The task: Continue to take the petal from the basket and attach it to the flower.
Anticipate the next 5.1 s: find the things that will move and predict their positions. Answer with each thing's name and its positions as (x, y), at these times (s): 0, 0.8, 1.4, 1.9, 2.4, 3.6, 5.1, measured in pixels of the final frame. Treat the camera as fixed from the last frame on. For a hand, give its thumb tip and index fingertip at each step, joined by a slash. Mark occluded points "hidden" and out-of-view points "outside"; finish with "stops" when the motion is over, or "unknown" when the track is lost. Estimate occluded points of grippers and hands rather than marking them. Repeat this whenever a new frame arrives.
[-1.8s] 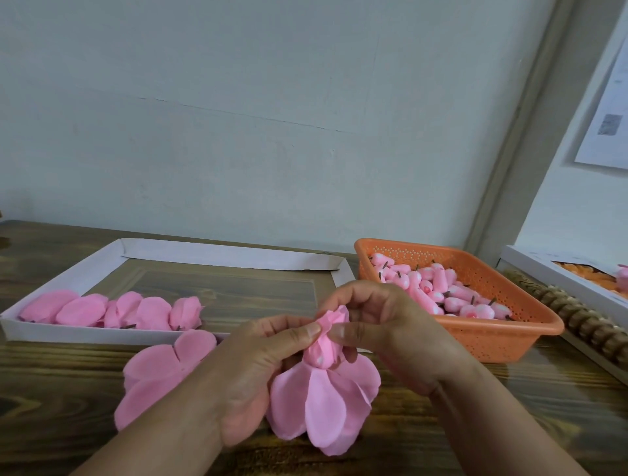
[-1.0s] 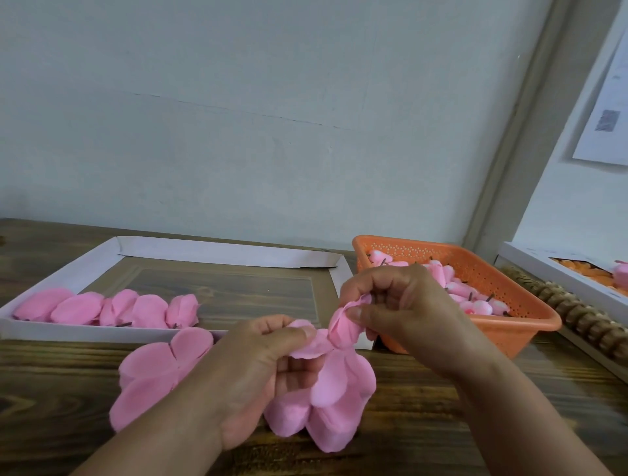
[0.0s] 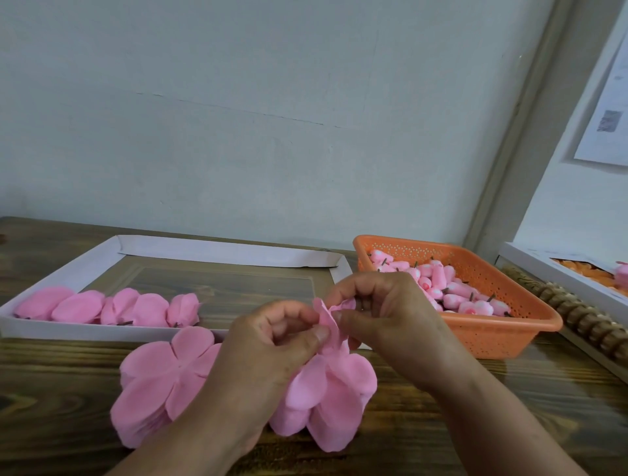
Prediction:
pink fabric rose: (330, 339) (330, 337) (330, 338) (326, 346) (321, 345) (322, 349) (310, 301)
left hand: (335, 339)/(338, 317) (320, 322)/(339, 308) (329, 335)/(344, 302) (338, 337)/(353, 311) (323, 318)/(353, 306) (327, 334)/(349, 334) (310, 299)/(335, 297)
right hand: (331, 312)/(324, 313) (344, 321)/(322, 313) (326, 318)/(325, 316) (322, 320)/(323, 317) (321, 311)/(319, 320) (322, 320)/(318, 324) (309, 314)/(315, 324)

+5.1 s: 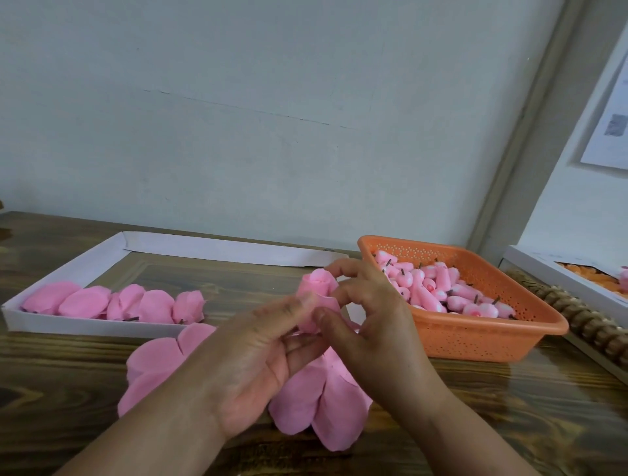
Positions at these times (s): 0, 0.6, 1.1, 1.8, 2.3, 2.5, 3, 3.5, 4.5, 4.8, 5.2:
pink fabric rose: (318, 299) (332, 324) (327, 331) (329, 322) (321, 304) (314, 296) (314, 293) (317, 294) (316, 295) (317, 295) (323, 296)
left hand: (319, 298)/(342, 297) (328, 329)/(352, 327) (319, 316)/(325, 319) (314, 314)/(322, 307) (312, 313)/(326, 296) (308, 304)/(327, 292) (307, 302)/(326, 288) (309, 305)/(327, 294) (316, 311)/(336, 299) (320, 310)/(340, 297) (315, 312)/(334, 302)
right hand: (316, 313)/(322, 323) (319, 322)/(316, 271) (315, 312)/(315, 312) (322, 298)/(324, 306) (355, 260)/(351, 283) (344, 293)/(350, 299) (315, 319)/(314, 307) (325, 321)/(318, 284) (311, 311)/(300, 303) (318, 305)/(315, 304) (328, 320)/(329, 276)

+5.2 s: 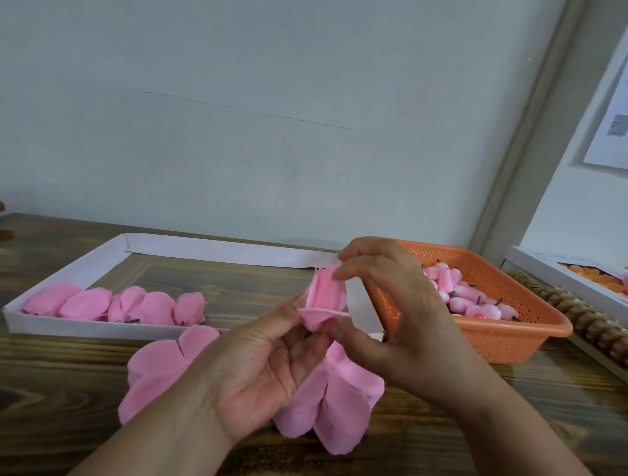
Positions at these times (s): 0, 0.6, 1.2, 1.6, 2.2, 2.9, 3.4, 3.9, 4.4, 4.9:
pink fabric rose: (325, 298) (331, 301) (330, 305) (328, 304) (322, 297) (326, 300) (311, 288) (314, 292) (326, 307) (328, 305)
left hand: (317, 314)/(335, 304) (322, 313)/(342, 299) (322, 320)/(345, 316) (311, 316)/(322, 325) (301, 306)/(315, 304) (324, 328)/(341, 325) (308, 302)/(328, 300) (321, 297)/(336, 282) (326, 327)/(346, 303) (326, 335)/(342, 304)
right hand: (329, 322)/(330, 278) (332, 340)/(335, 311) (333, 298)/(347, 323) (335, 292)/(335, 319) (348, 326)/(343, 327) (353, 305)/(346, 302) (360, 289)/(375, 307) (326, 311)/(322, 276) (330, 330)/(313, 303) (327, 311)/(329, 321)

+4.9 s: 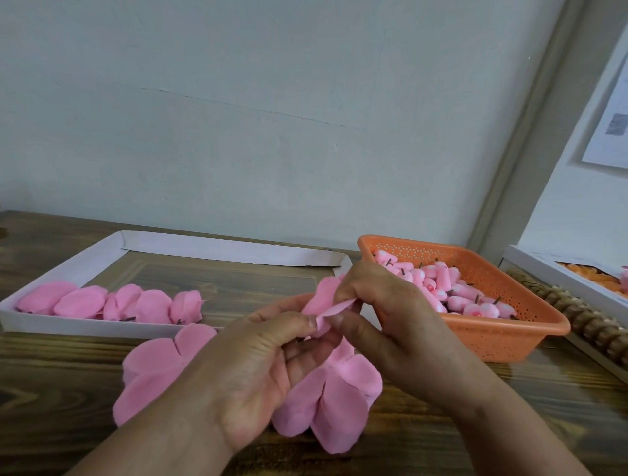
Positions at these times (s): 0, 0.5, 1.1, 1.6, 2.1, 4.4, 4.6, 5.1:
pink fabric rose: (326, 303) (327, 298) (331, 287) (331, 292) (339, 293) (302, 327) (267, 301) (263, 308)
left hand: (323, 333)/(340, 302) (324, 323)/(338, 295) (319, 315)/(335, 284) (326, 321)/(339, 281) (330, 334)/(343, 296) (370, 339)/(360, 372) (313, 289)/(332, 300) (288, 276)/(328, 294)
right hand: (324, 309)/(326, 319) (327, 298)/(332, 309) (321, 307)/(316, 296) (355, 297)/(338, 267) (330, 326)/(326, 301) (352, 300)/(350, 293) (322, 319)/(323, 311) (277, 330)/(287, 328)

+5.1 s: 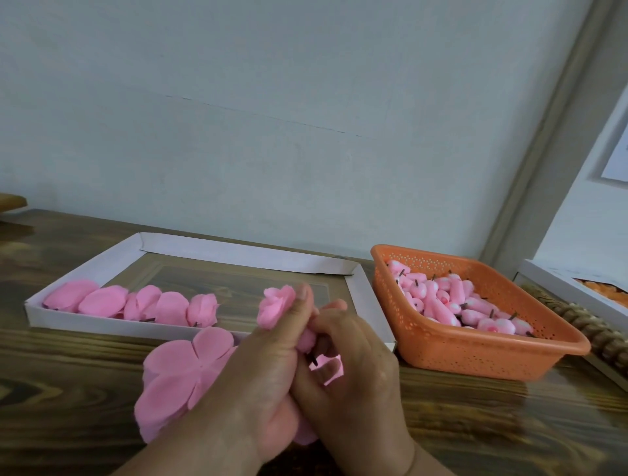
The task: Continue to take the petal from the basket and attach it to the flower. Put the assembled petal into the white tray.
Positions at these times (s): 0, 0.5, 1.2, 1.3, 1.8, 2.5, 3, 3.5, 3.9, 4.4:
pink fabric rose: (284, 315) (292, 315) (251, 261) (235, 247) (239, 298) (229, 326) hidden hidden hidden (226, 320)
left hand: (310, 285)/(348, 304) (315, 290)/(346, 304) (263, 228)/(264, 264) (248, 220)/(245, 246) (247, 266)/(237, 285) (238, 298)/(233, 303) (235, 302)/(234, 296) (238, 304)/(235, 295) (256, 307)/(239, 294) (259, 290)/(259, 284)
right hand: (296, 337)/(306, 336) (282, 354)/(290, 347) (317, 323)/(332, 294) (334, 312)/(347, 286) (363, 304)/(372, 281) (360, 306)/(367, 285) (364, 303)/(371, 288) (428, 272)/(432, 271) (444, 321)/(447, 320) (447, 311)/(454, 314)

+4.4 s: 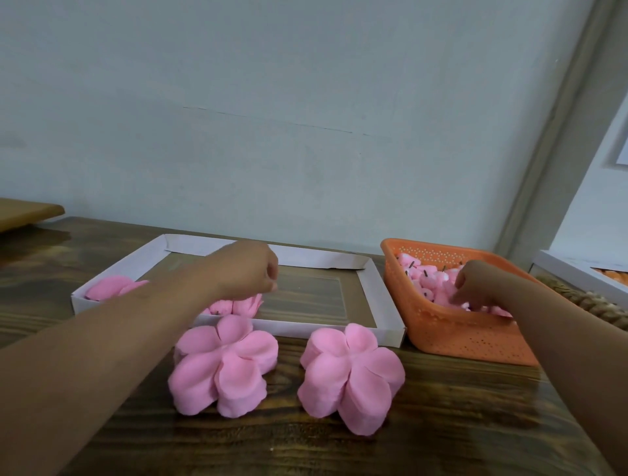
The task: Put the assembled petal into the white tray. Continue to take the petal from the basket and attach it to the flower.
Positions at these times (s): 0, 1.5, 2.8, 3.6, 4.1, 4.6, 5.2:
pink bud with short stem: hidden (464, 280) (470, 278) (450, 244) (326, 315) (357, 269) (368, 304)
flat pink five-lobed petal sheet: (223, 350) (223, 350) (225, 347) (250, 299) (293, 301) (317, 278) (330, 298)
left hand: (274, 282)/(275, 277) (264, 327)/(266, 334) (261, 319)/(233, 331) (284, 255)/(253, 271) (311, 240)/(274, 269) (274, 248)/(372, 291) (337, 284)/(351, 296)
right hand: (456, 299)/(463, 302) (458, 273)/(462, 297) (462, 276)/(464, 294) (450, 227)/(442, 258) (322, 328)/(312, 325) (347, 274)/(348, 282) (363, 317)/(360, 321)

